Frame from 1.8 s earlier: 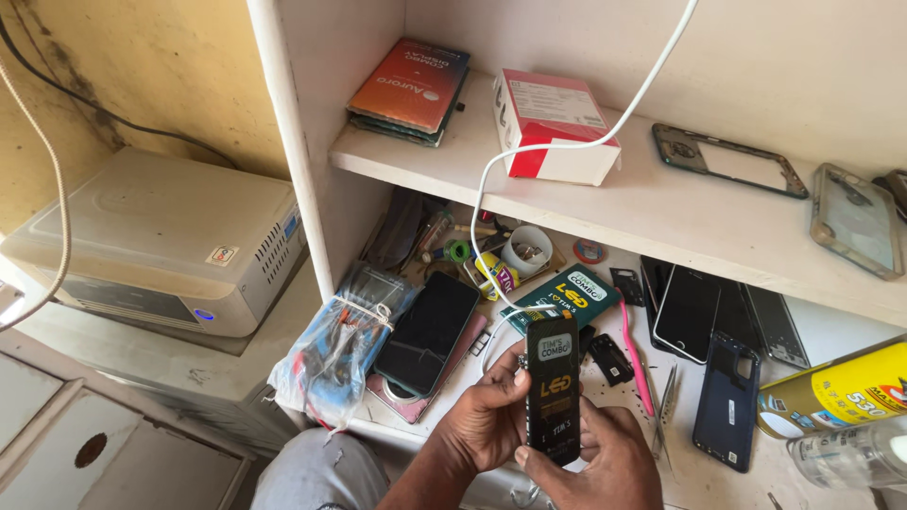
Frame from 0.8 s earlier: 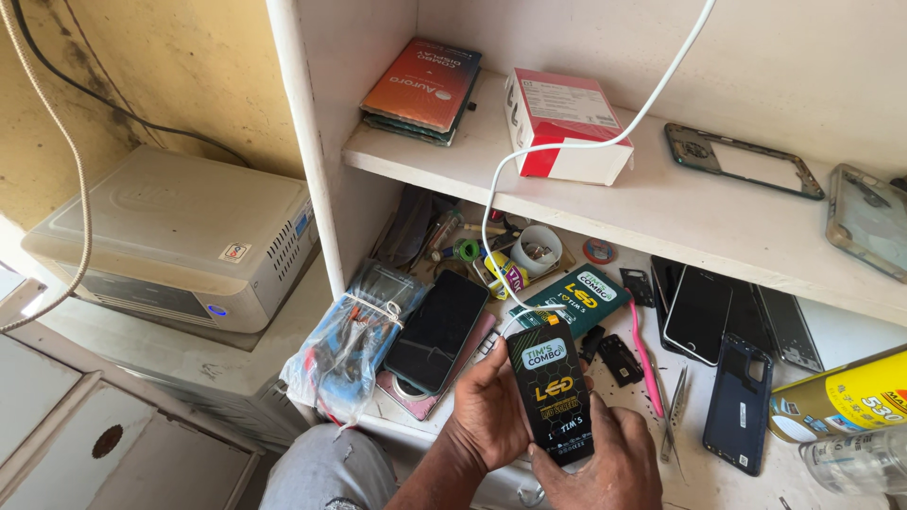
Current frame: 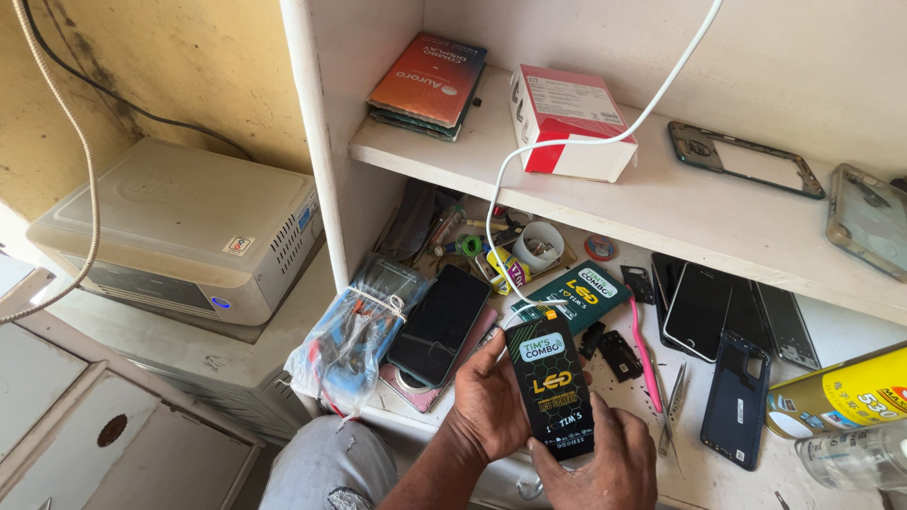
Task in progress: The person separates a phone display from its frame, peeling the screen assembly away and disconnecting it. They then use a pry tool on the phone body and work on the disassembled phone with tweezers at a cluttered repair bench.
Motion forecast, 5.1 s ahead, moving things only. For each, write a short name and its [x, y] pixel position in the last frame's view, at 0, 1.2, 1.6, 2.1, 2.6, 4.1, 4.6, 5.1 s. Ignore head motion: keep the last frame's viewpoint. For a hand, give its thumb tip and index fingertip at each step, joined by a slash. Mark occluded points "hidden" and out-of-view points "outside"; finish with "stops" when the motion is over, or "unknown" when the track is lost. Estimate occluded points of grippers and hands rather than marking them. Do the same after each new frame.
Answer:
phone display panel with printed film: [553, 387] hidden hidden hidden hidden [529, 401] [523, 397] [505, 396]
left hand: [495, 324]/[563, 333] [491, 332]/[580, 361] [494, 320]/[573, 362] [460, 319]/[560, 349] [466, 317]/[566, 336] [476, 319]/[557, 330] [477, 325]/[553, 331] [456, 324]/[545, 331]
right hand: [536, 445]/[594, 392] [612, 440]/[512, 419] [606, 429]/[518, 416] [552, 493]/[609, 446] [539, 471]/[600, 429] [566, 453]/[618, 425] [563, 455]/[607, 421] [528, 461]/[600, 427]

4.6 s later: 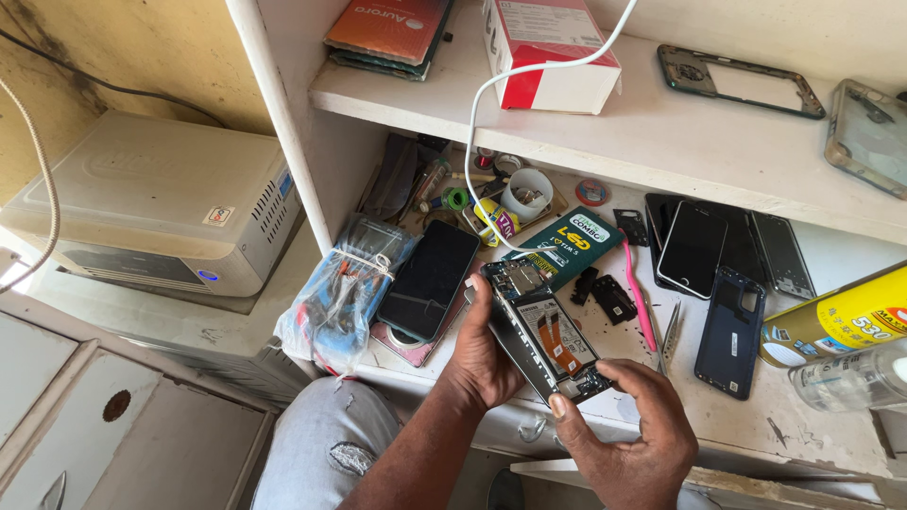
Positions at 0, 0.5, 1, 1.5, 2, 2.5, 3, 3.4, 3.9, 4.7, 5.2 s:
opened phone frame with battery: [547, 333] [528, 330] stops
thin metal pry tool: [659, 348] [659, 348] [659, 348] [659, 348] [667, 361] [663, 353] [670, 386] [664, 392] [662, 394] [649, 357] [665, 373]
left hand: [468, 279]/[546, 280] [448, 280]/[539, 281] [447, 279]/[534, 283] [449, 278]/[537, 282] stops
right hand: [560, 399]/[602, 363] [526, 406]/[595, 369] [518, 406]/[581, 377] [676, 362]/[683, 356] [672, 372]/[667, 376] [606, 378]/[613, 356] [603, 383]/[608, 369] [598, 386]/[604, 373] [594, 387]/[601, 376] [594, 379]/[602, 363] [598, 382]/[607, 370]

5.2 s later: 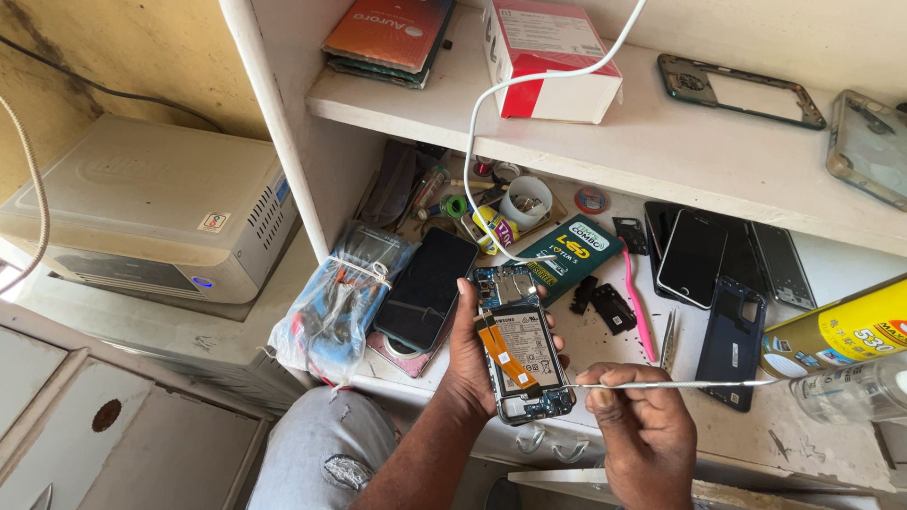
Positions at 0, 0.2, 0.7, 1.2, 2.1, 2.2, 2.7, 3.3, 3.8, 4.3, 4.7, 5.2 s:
opened phone frame with battery: [522, 344] [521, 344] [521, 344] [523, 344] [521, 344] [522, 344] [521, 343] [520, 344] [532, 345] [541, 341] stops
phone display panel with printed film: hidden hidden hidden hidden hidden hidden hidden hidden [508, 365] [520, 352] stops
thin metal pry tool: [666, 385] [663, 391] [657, 399] [649, 370] [666, 385] [664, 387] [675, 353] [660, 352] stops
left hand: [452, 282]/[544, 292] [452, 282]/[544, 290] [450, 282]/[543, 291] [453, 282]/[544, 292] [451, 283]/[542, 292] [452, 284]/[543, 292] [451, 281]/[542, 290] [449, 283]/[540, 290] [460, 289]/[543, 298] [491, 302]/[555, 306] [530, 324]/[554, 308] [512, 326]/[546, 307]
right hand: [598, 393]/[607, 380] [594, 394]/[601, 382] [591, 398]/[595, 390] [590, 391]/[596, 376] [592, 392]/[602, 377] [590, 394]/[600, 378] [663, 383]/[672, 360] [507, 439]/[569, 388] [534, 428]/[577, 380] [558, 420]/[592, 378] [575, 403]/[609, 368] [564, 405]/[607, 367]

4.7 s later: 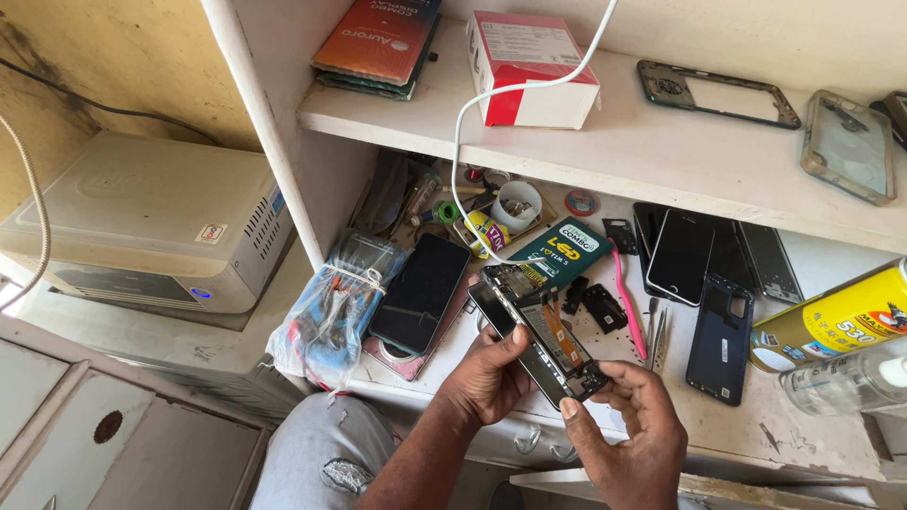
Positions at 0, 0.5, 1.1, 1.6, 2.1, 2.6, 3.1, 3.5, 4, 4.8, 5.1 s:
opened phone frame with battery: [543, 336] [539, 337] [531, 337] [523, 339] [518, 339] [507, 333] stops
phone display panel with printed film: [519, 344] [512, 347] [503, 348] [487, 345] [482, 345] stops
thin metal pry tool: [651, 348] [651, 348] [651, 348] [651, 348] [651, 348] [651, 348] [651, 348] [652, 348] [649, 362] [659, 370] [672, 361]
left hand: [522, 325]/[547, 309] [505, 327]/[540, 308] [494, 331]/[552, 313] [482, 338]/[542, 317] [474, 341]/[533, 301] [458, 329]/[521, 292] [464, 323]/[528, 291] [462, 320]/[532, 292] [458, 321]/[534, 293] [453, 316]/[535, 291] [451, 318]/[536, 293]
right hand: [569, 402]/[602, 366] [558, 404]/[599, 365] [544, 409]/[597, 359] [539, 418]/[592, 373] [534, 419]/[592, 377] [630, 379]/[642, 361] [650, 364]/[658, 367] [638, 373]/[650, 383] [634, 392]/[648, 418] [652, 392]/[651, 394] [621, 397]/[637, 362]

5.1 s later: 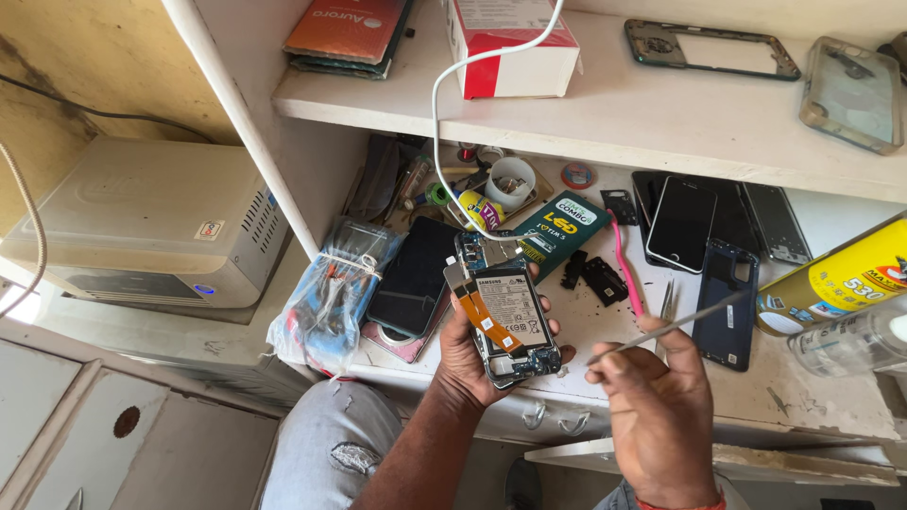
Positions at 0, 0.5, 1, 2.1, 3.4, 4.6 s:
thin metal pry tool: [666, 329] [655, 380] [653, 385] [652, 365] [651, 348] [652, 335]
right hand: [624, 369]/[639, 334] [573, 367]/[590, 354] [574, 365]/[588, 355] [572, 362]/[586, 349] [574, 361]/[588, 345] [584, 355]/[584, 341]

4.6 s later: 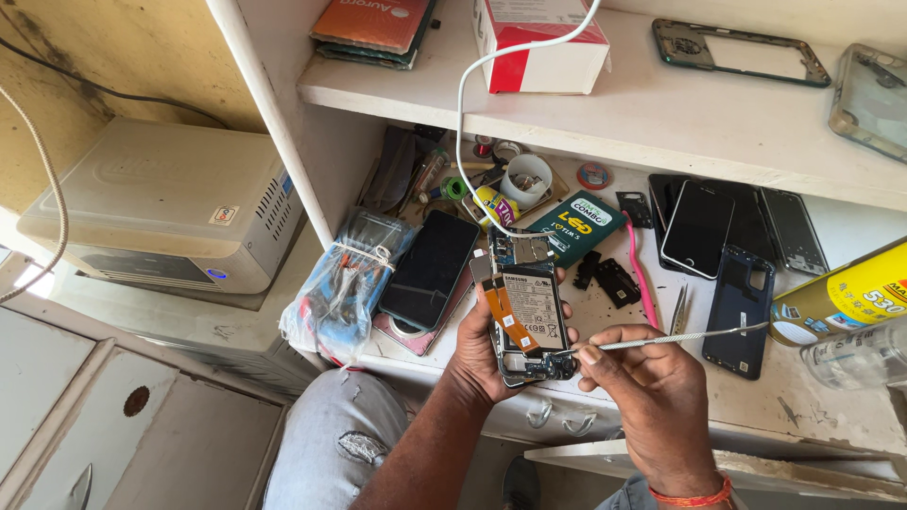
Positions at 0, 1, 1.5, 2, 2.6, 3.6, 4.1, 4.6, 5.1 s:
opened phone frame with battery: [530, 306] [527, 305] [525, 305] [533, 307] [531, 311] [545, 312] [551, 305] [545, 307] [530, 314]
thin metal pry tool: [666, 339] [687, 359] [653, 317] [640, 311] stops
left hand: [474, 287]/[560, 276] [468, 286]/[557, 273] [467, 285]/[553, 268] [483, 300]/[552, 271] [482, 303]/[550, 279] [479, 299]/[545, 287] [468, 265]/[554, 270] [497, 258]/[550, 254] [499, 265]/[549, 268]
right hand: [594, 356]/[594, 342] [625, 357]/[628, 345] [632, 342]/[663, 323] [519, 388]/[581, 335] [526, 392]/[593, 340] [545, 383]/[617, 331] [555, 380]/[616, 329] [549, 378]/[607, 326] [607, 357]/[583, 340]

